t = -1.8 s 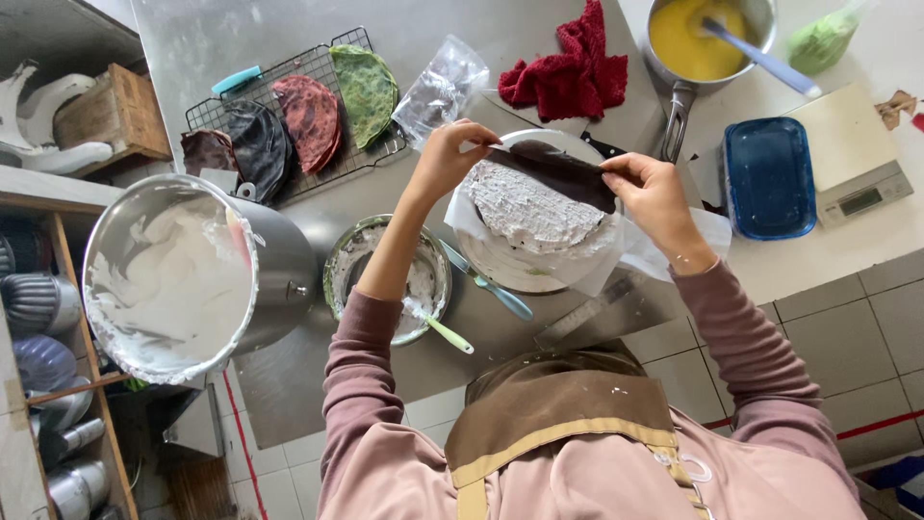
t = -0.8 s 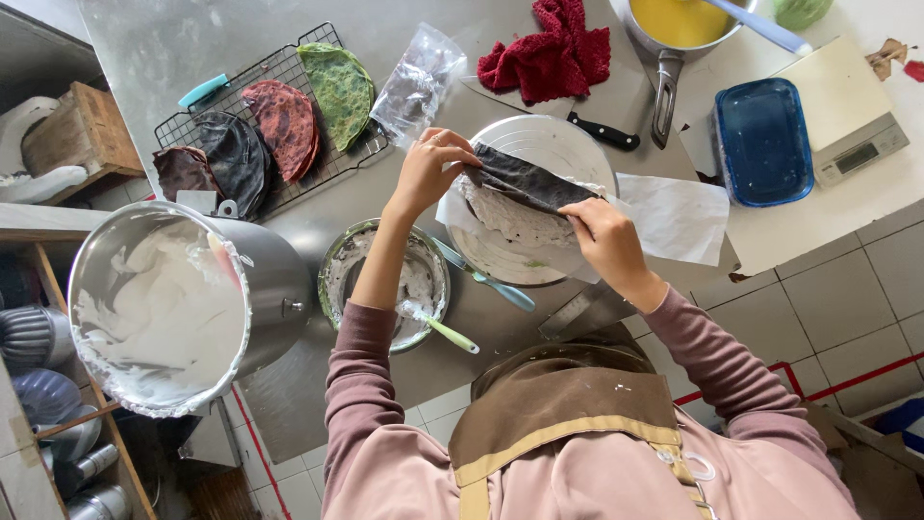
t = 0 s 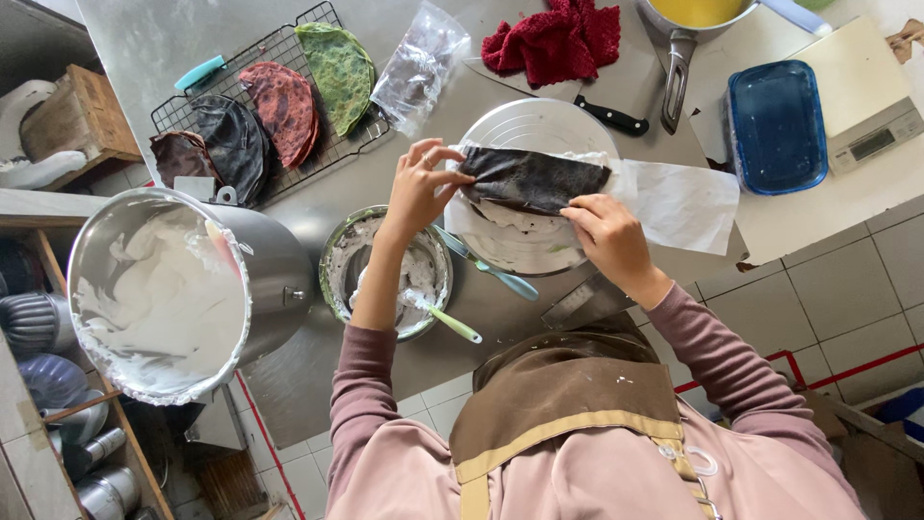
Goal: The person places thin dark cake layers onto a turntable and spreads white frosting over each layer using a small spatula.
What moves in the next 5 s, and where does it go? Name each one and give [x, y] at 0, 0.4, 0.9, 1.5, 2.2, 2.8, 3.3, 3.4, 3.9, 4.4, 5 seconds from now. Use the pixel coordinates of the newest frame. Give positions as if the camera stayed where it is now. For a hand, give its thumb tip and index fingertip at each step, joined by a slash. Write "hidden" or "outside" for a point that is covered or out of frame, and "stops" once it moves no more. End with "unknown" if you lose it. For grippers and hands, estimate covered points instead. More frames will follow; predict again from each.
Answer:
dark half-round cake layer: [531, 178] [530, 184] [534, 196] [531, 205] [546, 183] [530, 201] [547, 181] [541, 182] stops
round silver cake turntable: [533, 186] [533, 186] [533, 186] [533, 186] [547, 193] [551, 192] [543, 188] stops
left hand: [458, 189]/[469, 184] [499, 251]/[506, 225] [519, 262]/[494, 221] [543, 270]/[493, 237] [577, 227]/[535, 194] [622, 166]/[584, 129] [568, 210]/[524, 181] [565, 211]/[520, 181] [552, 238]/[489, 203] [363, 376]/[357, 363] [361, 375]/[372, 338]
right hand: [576, 221]/[568, 212] [577, 227]/[558, 214] [572, 209]/[555, 190] [556, 203]/[551, 162] [625, 148]/[646, 111] [638, 145]/[630, 151] [622, 161]/[637, 127] [591, 184]/[592, 150] [553, 214]/[555, 170] [442, 338]/[439, 330] [442, 325]/[444, 325]

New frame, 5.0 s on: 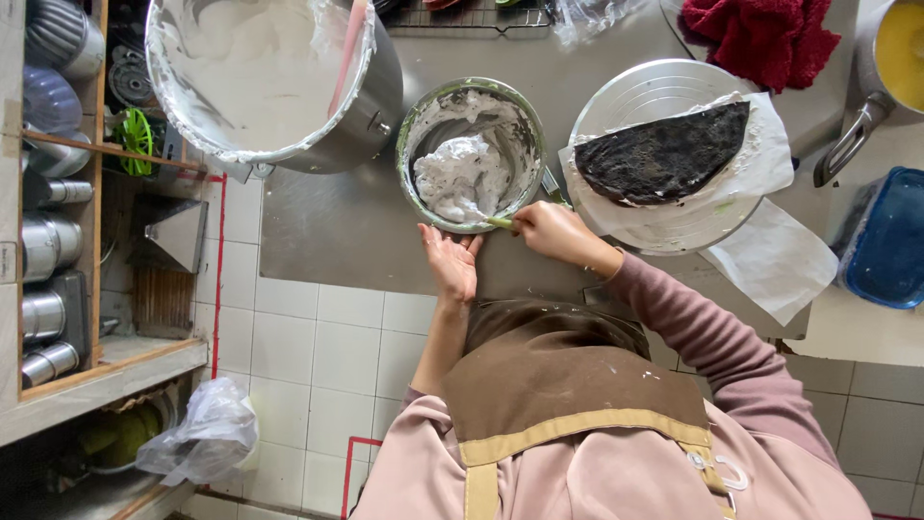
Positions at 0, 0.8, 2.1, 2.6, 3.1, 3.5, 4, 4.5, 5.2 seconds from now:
small green-handled spatula: [488, 220] [670, 195] [717, 196] [638, 221] [640, 226] [769, 172] [817, 153] [780, 174] [766, 147]
small green frosting bowl: [471, 155] [491, 154] stops
left hand: [418, 228]/[434, 204] [587, 211]/[600, 195] [577, 198]/[609, 200] [584, 198]/[611, 194] [580, 200]/[611, 202] [573, 197]/[607, 197] stops
right hand: [520, 224]/[517, 227] [715, 224]/[718, 225] [753, 216]/[753, 223] [683, 243]/[686, 244] [699, 245]/[703, 256] [800, 203]/[799, 211] [837, 189]/[844, 189] [814, 193]/[812, 194] [814, 167]/[813, 178]

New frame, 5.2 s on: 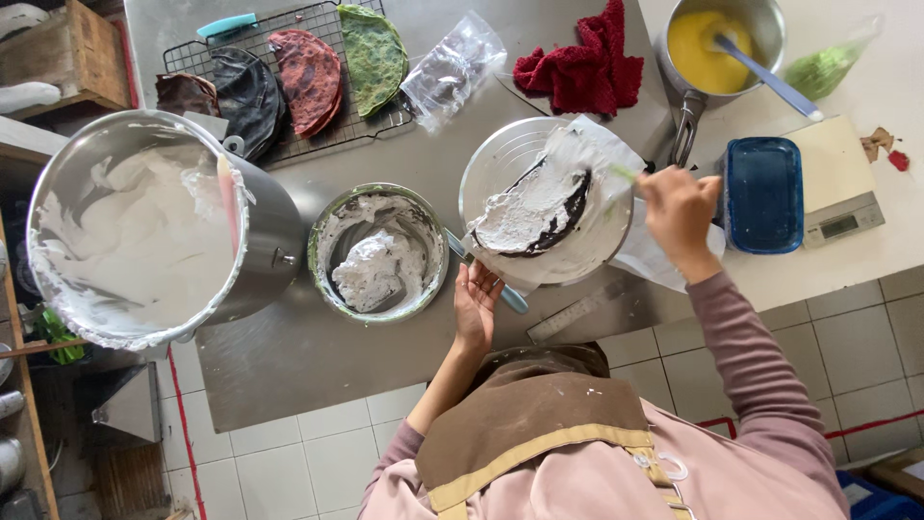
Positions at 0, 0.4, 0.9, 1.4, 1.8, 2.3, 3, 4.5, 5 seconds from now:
small green-handled spatula: [612, 168] [603, 208] [556, 229] [635, 168] [633, 195] [611, 222] [605, 234] [606, 232] [588, 257]
left hand: [459, 267]/[488, 252] [463, 267]/[489, 251] [465, 266]/[490, 251] [463, 265]/[490, 251] [464, 265]/[489, 249] [459, 264]/[481, 246] [454, 261]/[476, 242] stops
right hand: [639, 184]/[642, 192] [616, 226]/[617, 226] [584, 249]/[586, 251] [650, 192]/[652, 193] [646, 212]/[645, 213] [638, 246]/[637, 252] [627, 259]/[628, 260] [628, 256]/[628, 255] [606, 278]/[608, 283]

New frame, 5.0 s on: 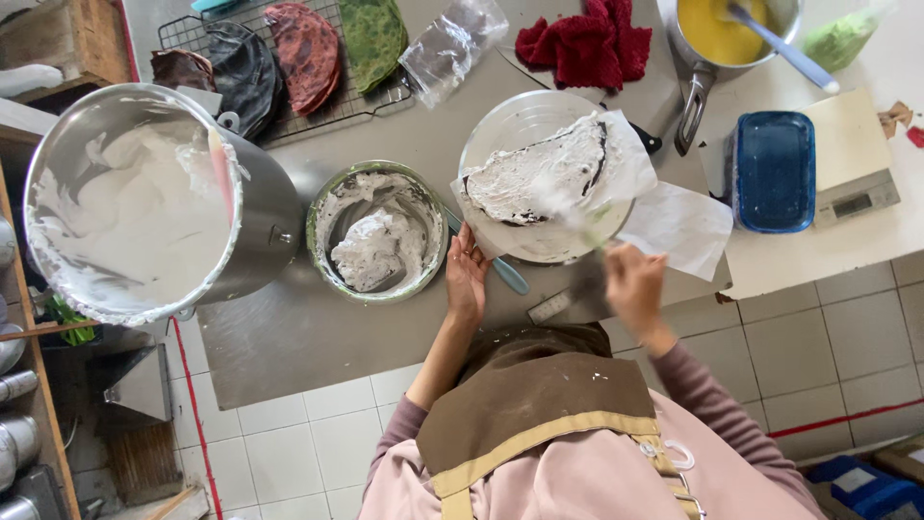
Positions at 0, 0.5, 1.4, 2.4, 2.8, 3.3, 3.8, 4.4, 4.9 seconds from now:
small green-handled spatula: [589, 234] [602, 212] [528, 227] [614, 188] [622, 192] [673, 186] [453, 256] [460, 280] [460, 280]
left hand: [452, 239]/[470, 219] [454, 240]/[472, 221] [469, 247]/[490, 234] [466, 248]/[487, 232] [464, 248]/[483, 232] [459, 251]/[477, 230] [442, 283]/[462, 279] [345, 305]/[351, 305] [347, 302]/[348, 304]
right hand: [607, 255]/[609, 260] [614, 240]/[615, 245] [550, 249]/[557, 250] [617, 204]/[619, 207] [621, 216]/[626, 222] [667, 223]/[669, 224] [457, 262]/[452, 249] [289, 96]/[285, 88] [232, 88]/[208, 66]

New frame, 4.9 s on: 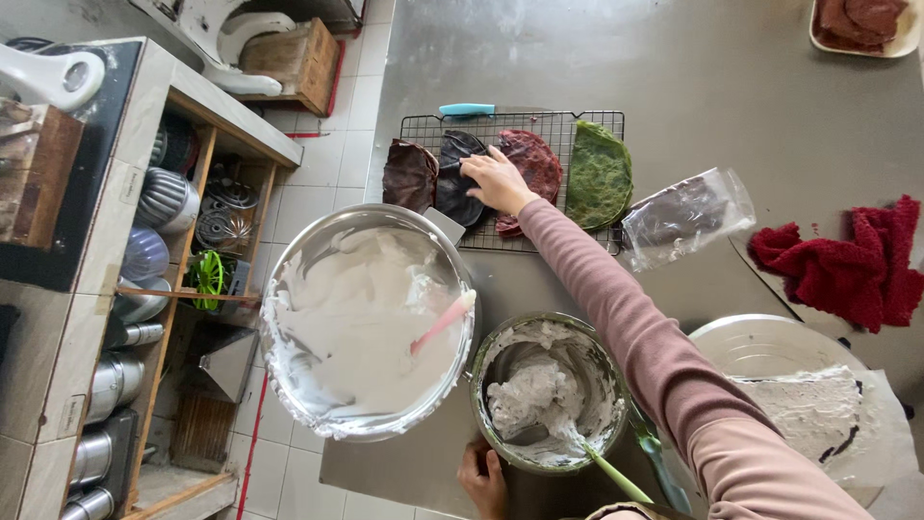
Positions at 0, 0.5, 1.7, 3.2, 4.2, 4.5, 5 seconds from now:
dark half-round cake layer: [459, 176] [459, 177] [764, 413] [849, 490] [846, 493] [837, 476] [871, 510]
left hand: [491, 446]/[485, 440] [488, 447]/[484, 445] [726, 440]/[697, 407] [769, 458]/[744, 448] [741, 445]/[736, 437] [750, 423]/[740, 415] [773, 458]/[764, 450]
right hand: [471, 194]/[462, 172] [475, 190]/[469, 177] [814, 369]/[818, 354] outside outside outside outside

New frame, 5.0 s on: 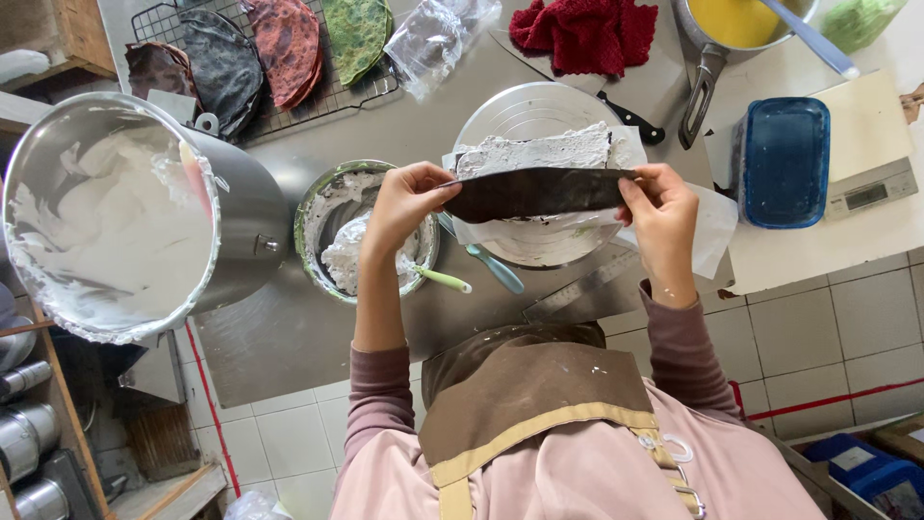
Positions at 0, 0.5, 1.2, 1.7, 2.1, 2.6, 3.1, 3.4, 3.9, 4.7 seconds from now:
dark half-round cake layer: [534, 192] [532, 188] [525, 176] [525, 176] [528, 176] [526, 172] [527, 183] [523, 193] stops
small green-handled spatula: [430, 274] [430, 274] [430, 274] [430, 274] [430, 274] [430, 274] [430, 274] [432, 286] [390, 287] [407, 290]
small green frosting bowl: [367, 231] [367, 231] [367, 231] [367, 231] [367, 231] [367, 231] [367, 231] [367, 231] [371, 239] [377, 247]
left hand: [455, 187]/[454, 185] [460, 165]/[457, 163] [456, 168]/[437, 152] [455, 167]/[428, 138] [440, 152]/[419, 132] [524, 219]/[515, 166] [516, 208]/[499, 160] [381, 243]/[349, 218] [316, 310]/[320, 295] [327, 327]/[321, 308]
right hand: [623, 179]/[625, 176] [613, 157]/[614, 157] [603, 139]/[608, 138] [606, 140]/[626, 138] [618, 141]/[626, 142] [526, 204]/[540, 154] [525, 206]/[544, 159] [444, 298]/[451, 276] [435, 302]/[419, 294] [427, 306]/[427, 312]

